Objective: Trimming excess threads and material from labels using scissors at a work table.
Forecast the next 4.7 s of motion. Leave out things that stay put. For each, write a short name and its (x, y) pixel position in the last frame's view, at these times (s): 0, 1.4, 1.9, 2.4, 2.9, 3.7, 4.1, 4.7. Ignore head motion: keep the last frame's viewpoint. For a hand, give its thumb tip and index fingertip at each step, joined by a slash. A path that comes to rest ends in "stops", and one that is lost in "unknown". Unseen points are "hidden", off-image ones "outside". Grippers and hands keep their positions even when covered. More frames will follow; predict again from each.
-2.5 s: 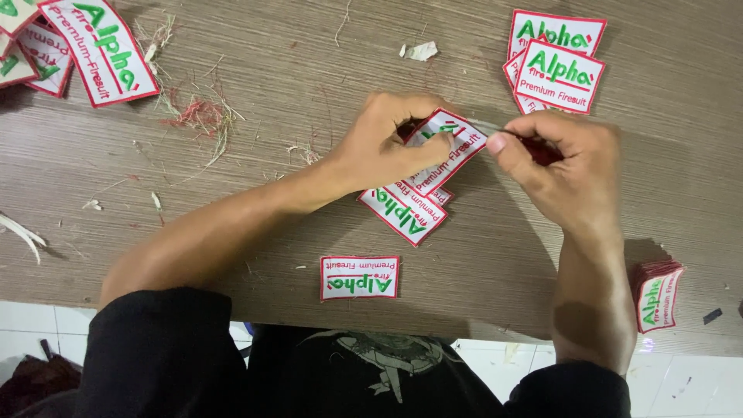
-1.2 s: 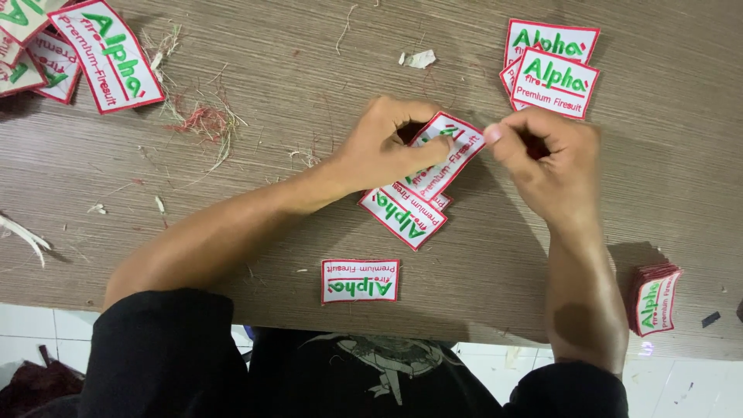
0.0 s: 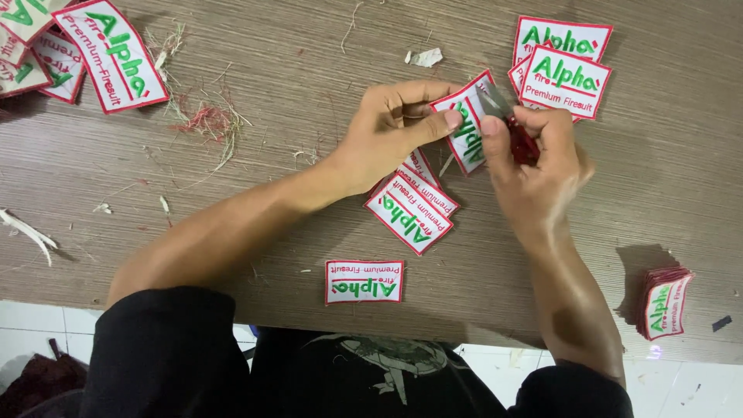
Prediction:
red-handled thread snips: (511, 124) (506, 139) (505, 135) (500, 134) (502, 134) (503, 138) (516, 135) (517, 134)
left hand: (460, 120)/(472, 97) (454, 122)/(459, 106) (453, 117)/(455, 104) (456, 122)/(457, 115) (454, 120)/(453, 105) (456, 118)/(464, 105) stops
right hand: (489, 122)/(517, 121) (482, 139)/(513, 136) (478, 136)/(521, 132) (475, 136)/(514, 133) (477, 134)/(518, 132) (482, 137)/(515, 134) (490, 134)/(527, 135) (503, 129)/(525, 130)

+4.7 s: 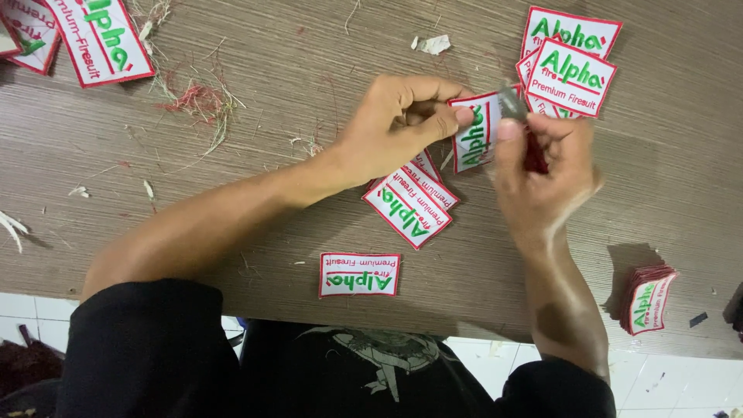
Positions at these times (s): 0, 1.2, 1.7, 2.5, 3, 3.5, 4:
red-handled thread snips: (526, 130) (516, 134) (521, 147) (574, 122) (532, 127) (541, 129) (565, 115)
red-bordered white Alpha label: (485, 128) (482, 129) (466, 137) (496, 99) (489, 119) (484, 134) (504, 112)
left hand: (466, 114)/(477, 102) (461, 123)/(477, 99) (472, 131)/(486, 100) (469, 107)/(482, 80) (474, 114)/(490, 88) (478, 124)/(499, 99) (465, 91)/(481, 73)
right hand: (513, 124)/(535, 126) (497, 131)/(521, 129) (490, 136)/(496, 150) (572, 123)/(582, 101) (506, 127)/(535, 113) (513, 121)/(526, 118) (533, 109)/(544, 147)

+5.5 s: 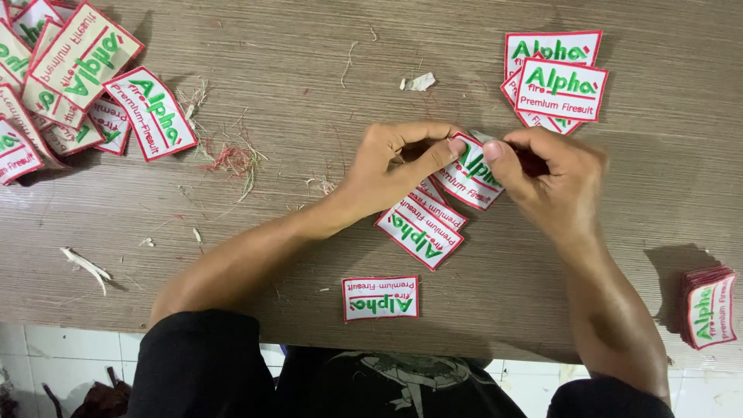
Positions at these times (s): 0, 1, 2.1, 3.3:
red-handled thread snips: (519, 154) (549, 138) (514, 147) (517, 141)
red-bordered white Alpha label: (470, 170) (484, 141) (477, 150) (454, 144)
left hand: (462, 144)/(470, 144) (468, 150)/(471, 126) (467, 138)/(477, 109) (453, 141)/(459, 112)
right hand: (493, 141)/(503, 150) (522, 119)/(516, 133) (493, 141)/(521, 135) (496, 138)/(522, 133)

